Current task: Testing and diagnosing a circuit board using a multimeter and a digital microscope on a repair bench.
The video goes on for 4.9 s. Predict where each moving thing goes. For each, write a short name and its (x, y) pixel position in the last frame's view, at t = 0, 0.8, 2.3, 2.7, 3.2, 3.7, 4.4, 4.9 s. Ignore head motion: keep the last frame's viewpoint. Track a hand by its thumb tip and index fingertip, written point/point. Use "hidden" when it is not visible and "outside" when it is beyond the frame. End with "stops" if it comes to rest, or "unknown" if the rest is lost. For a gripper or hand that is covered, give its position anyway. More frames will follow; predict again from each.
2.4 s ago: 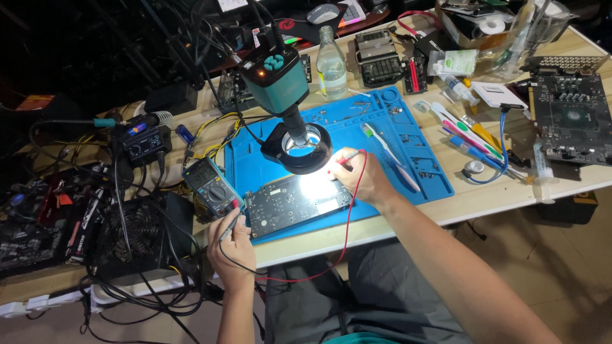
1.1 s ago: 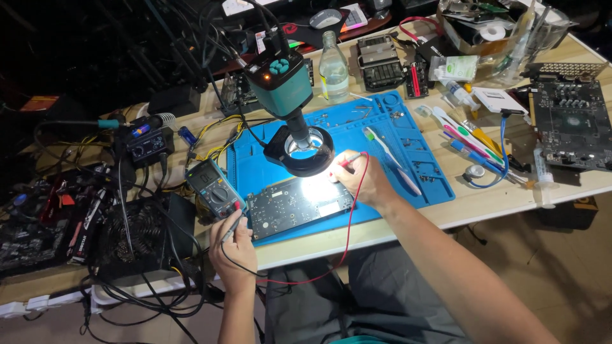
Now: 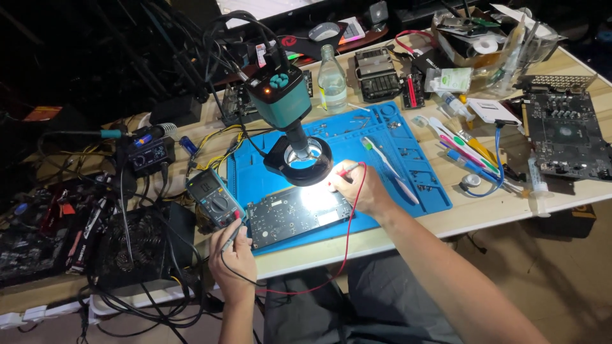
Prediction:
black multimeter probe: (231, 239) (231, 238) (231, 239) (231, 238) (230, 239) (231, 240) (232, 238) (254, 251)
left hand: (240, 230)/(241, 222) (241, 230)/(241, 221) (241, 230)/(242, 223) (241, 230)/(240, 221) (241, 230)/(240, 222) (241, 230)/(241, 222) (241, 230)/(241, 222) (266, 237)/(264, 225)

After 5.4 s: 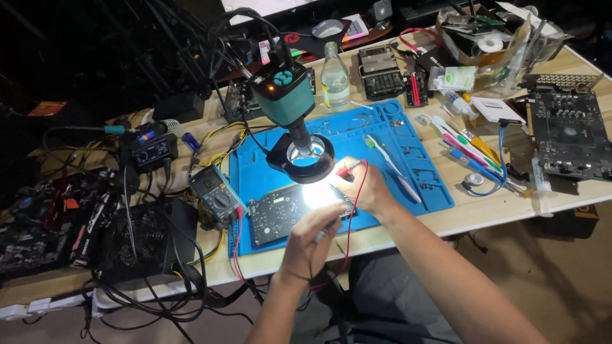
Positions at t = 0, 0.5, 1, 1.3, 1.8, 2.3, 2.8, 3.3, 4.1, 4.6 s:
black multimeter probe: (323, 230) (290, 220) (285, 224) (270, 226) (262, 225) (272, 229) (296, 215) (310, 227) (321, 224) (381, 277)
left hand: (340, 223)/(348, 210) (303, 212)/(302, 201) (299, 217)/(296, 204) (281, 221)/(281, 209) (274, 219)/(274, 207) (285, 220)/(284, 208) (305, 208)/(302, 195) (324, 218)/(324, 206) (337, 216)/(338, 202) (402, 275)/(409, 260)

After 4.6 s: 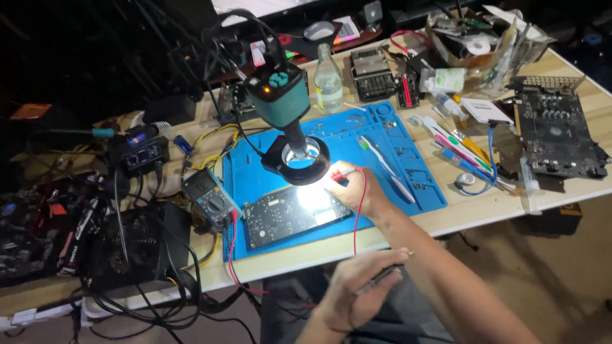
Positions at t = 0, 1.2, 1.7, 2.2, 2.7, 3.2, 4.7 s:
black multimeter probe: (379, 277) (297, 230) (301, 228) (297, 223) (295, 221) (295, 221) (241, 235)
left hand: (399, 274)/(406, 259) (309, 221)/(310, 208) (311, 219)/(310, 206) (308, 215)/(307, 205) (305, 213)/(306, 205) (308, 213)/(307, 204) (252, 225)/(249, 217)

